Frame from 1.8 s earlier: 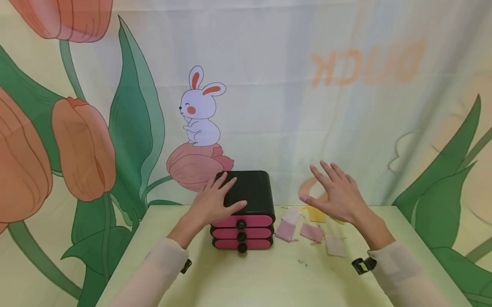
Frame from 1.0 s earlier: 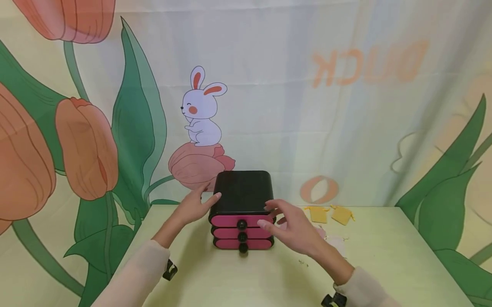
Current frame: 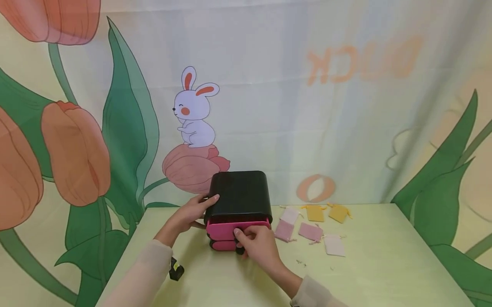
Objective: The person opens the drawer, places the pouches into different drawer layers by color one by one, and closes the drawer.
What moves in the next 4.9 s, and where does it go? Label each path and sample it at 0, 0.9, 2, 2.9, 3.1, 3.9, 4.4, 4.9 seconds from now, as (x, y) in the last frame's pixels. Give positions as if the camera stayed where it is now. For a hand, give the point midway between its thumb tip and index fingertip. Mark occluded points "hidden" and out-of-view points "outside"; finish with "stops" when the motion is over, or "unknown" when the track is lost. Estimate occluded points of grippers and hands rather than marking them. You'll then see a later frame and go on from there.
pink drawer with black knob: (238, 229) (238, 240) stops
pink drawstring pouch: (284, 230) (284, 230) (282, 229) (289, 225) (289, 214) (231, 233) (225, 240) (225, 239)
right hand: (237, 229) (235, 254) (279, 232) (289, 220) (289, 207) (238, 216) (230, 223) (232, 216)

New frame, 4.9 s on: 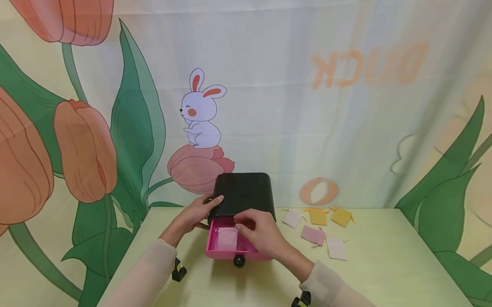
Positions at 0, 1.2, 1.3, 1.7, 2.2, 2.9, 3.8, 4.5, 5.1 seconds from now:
pink drawstring pouch: (313, 235) (313, 235) (311, 235) (311, 235) (308, 231) (262, 217) (252, 241) stops
right hand: (236, 217) (315, 227) (315, 230) (314, 235) (310, 225) (270, 210) (257, 226) (236, 263) (238, 262)

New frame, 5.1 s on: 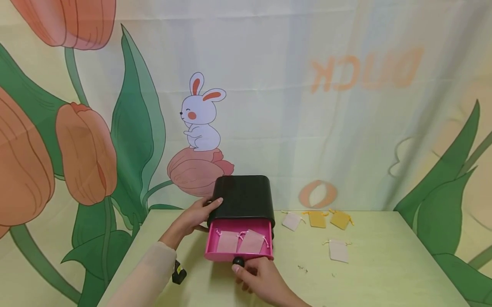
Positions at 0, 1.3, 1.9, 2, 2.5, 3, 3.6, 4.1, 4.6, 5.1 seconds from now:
pink drawer with black knob: (240, 244) (241, 226) stops
pink drawer with black knob: hidden (238, 238) (241, 250) (240, 253) stops
white drawstring pouch: (338, 251) (338, 251) (338, 251) (338, 251) (338, 251) (338, 251) (338, 251) (338, 250) (309, 243) (253, 245)
right hand: (237, 264) (242, 240) (240, 260) (240, 264) (242, 274) (286, 250) (330, 231) (334, 236) (310, 228) (259, 228)

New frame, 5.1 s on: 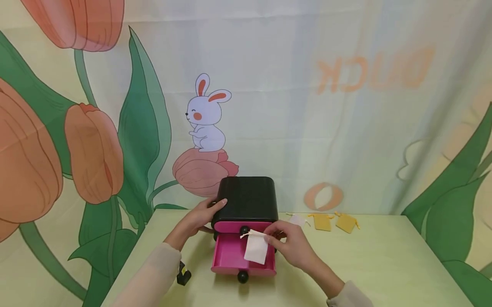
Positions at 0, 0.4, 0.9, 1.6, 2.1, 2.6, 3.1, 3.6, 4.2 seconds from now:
white drawstring pouch: (257, 247) (239, 251) (234, 255) stops
white drawstring pouch: (297, 221) (297, 221) (297, 221) (297, 221) (295, 223) (294, 227) (292, 210) (267, 234) (258, 255)
right hand: (264, 230) (247, 235) (244, 241) (297, 213) (298, 218) (299, 220) (295, 205) (272, 223) (262, 242)

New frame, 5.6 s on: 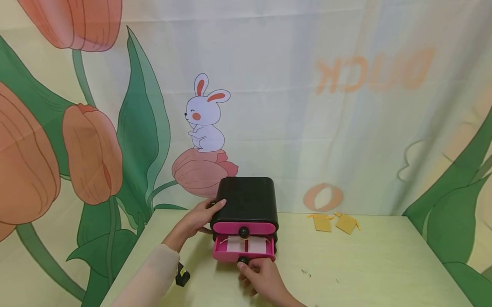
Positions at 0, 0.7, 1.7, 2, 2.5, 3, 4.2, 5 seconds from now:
pink drawer with black knob: (244, 251) (244, 241) stops
pink drawer with black knob: hidden (242, 251) (243, 264) stops
yellow drawstring pouch: (323, 223) (323, 223) (323, 223) (323, 223) (323, 223) (320, 223) (315, 240) (269, 253)
right hand: (240, 262) (242, 251) (241, 274) (243, 280) (279, 259) (316, 212) (317, 229) (276, 235)

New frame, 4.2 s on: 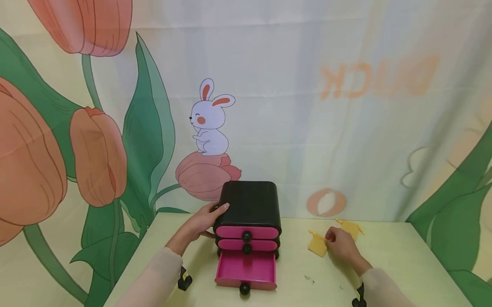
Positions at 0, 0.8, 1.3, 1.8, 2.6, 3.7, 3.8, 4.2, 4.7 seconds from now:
yellow drawstring pouch: (318, 245) (273, 257) (250, 264) (240, 269) stops
yellow drawstring pouch: (351, 229) (351, 229) (351, 229) (351, 229) (351, 229) (348, 229) (348, 230) (348, 236) (314, 244)
right hand: (320, 233) (280, 239) (256, 249) (247, 255) (304, 234) (348, 221) (347, 222) (347, 227) (317, 230)

